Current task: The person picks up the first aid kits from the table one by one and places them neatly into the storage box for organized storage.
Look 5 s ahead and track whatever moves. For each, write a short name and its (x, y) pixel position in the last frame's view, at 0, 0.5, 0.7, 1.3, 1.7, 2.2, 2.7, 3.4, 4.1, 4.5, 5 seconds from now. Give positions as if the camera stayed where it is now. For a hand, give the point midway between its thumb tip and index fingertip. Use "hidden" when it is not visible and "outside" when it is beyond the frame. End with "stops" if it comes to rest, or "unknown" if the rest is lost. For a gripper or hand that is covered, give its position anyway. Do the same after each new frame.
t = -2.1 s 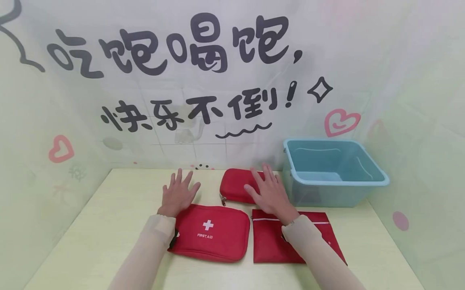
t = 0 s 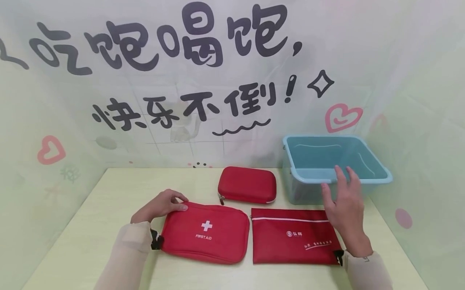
red first aid pouch with white cross: (206, 232) (206, 231) (206, 229) (208, 226) (208, 224) (211, 218) (221, 198) (240, 176) (263, 165) (273, 160) (281, 158)
left hand: (183, 206) (183, 204) (183, 202) (182, 197) (182, 192) (182, 186) (185, 173) (196, 158) (217, 147) (227, 143) (234, 141)
right hand: (323, 176) (335, 178) (340, 178) (350, 181) stops

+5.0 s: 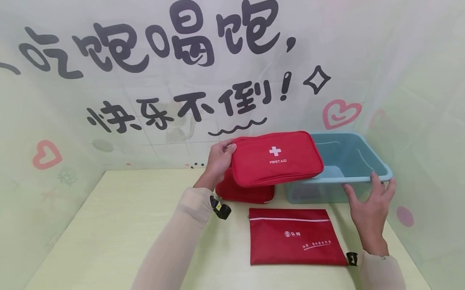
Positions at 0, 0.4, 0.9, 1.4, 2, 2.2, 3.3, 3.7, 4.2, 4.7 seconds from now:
red first aid pouch with white cross: (277, 158) (285, 155) (292, 155) (300, 156) (307, 158) (311, 159) (311, 166) (313, 168) (316, 176) (316, 176)
left hand: (229, 142) (238, 138) (246, 138) (254, 138) (267, 138) (272, 138) (288, 141) (293, 140) (281, 135) (262, 139)

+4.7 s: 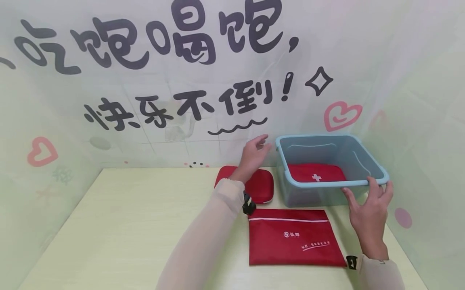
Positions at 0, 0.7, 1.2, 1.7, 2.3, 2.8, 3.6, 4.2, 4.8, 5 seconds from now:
red hard-shell zip case: (247, 184) (247, 184) (247, 184) (247, 184) (243, 184) (244, 184) (245, 184) (244, 183) (241, 177) (240, 173)
left hand: (263, 139) (234, 150) (223, 154) (216, 161) (219, 172) (220, 174) (220, 172) (219, 167) (213, 164) (211, 161)

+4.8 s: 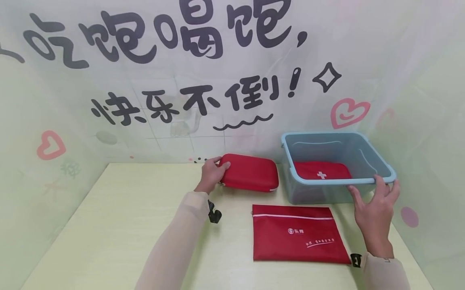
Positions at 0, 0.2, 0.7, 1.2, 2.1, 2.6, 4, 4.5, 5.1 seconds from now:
red hard-shell zip case: (248, 172) (247, 168) (246, 157) (248, 145) (275, 138) (294, 140) (312, 152) (312, 154) (320, 157)
left hand: (218, 160) (216, 157) (213, 147) (211, 138) (236, 130) (253, 128) (280, 131) (282, 133) (294, 139)

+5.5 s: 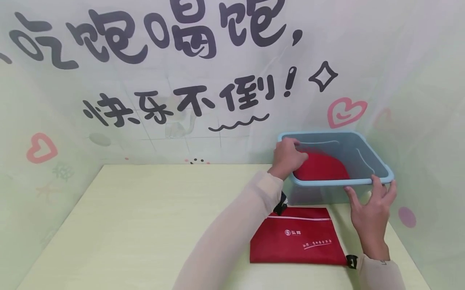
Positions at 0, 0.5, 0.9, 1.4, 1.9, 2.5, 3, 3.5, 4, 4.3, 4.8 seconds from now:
left hand: (298, 149) (300, 142) (290, 141) (282, 142) (269, 147) (251, 172) (249, 184) (249, 196) (254, 208) (258, 211) (260, 215)

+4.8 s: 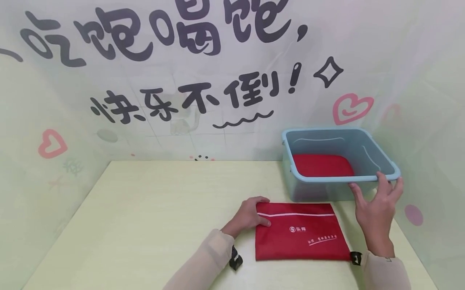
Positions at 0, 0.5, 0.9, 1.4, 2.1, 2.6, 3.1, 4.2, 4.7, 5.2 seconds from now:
flat red pouch with white zipper: (299, 231) (298, 231) (295, 230) (275, 220) (251, 208) (240, 192) (235, 170) (257, 132) (282, 129) (301, 134)
left hand: (264, 212) (263, 210) (260, 208) (248, 192) (231, 180) (222, 166) (215, 146) (235, 105) (262, 99) (287, 107)

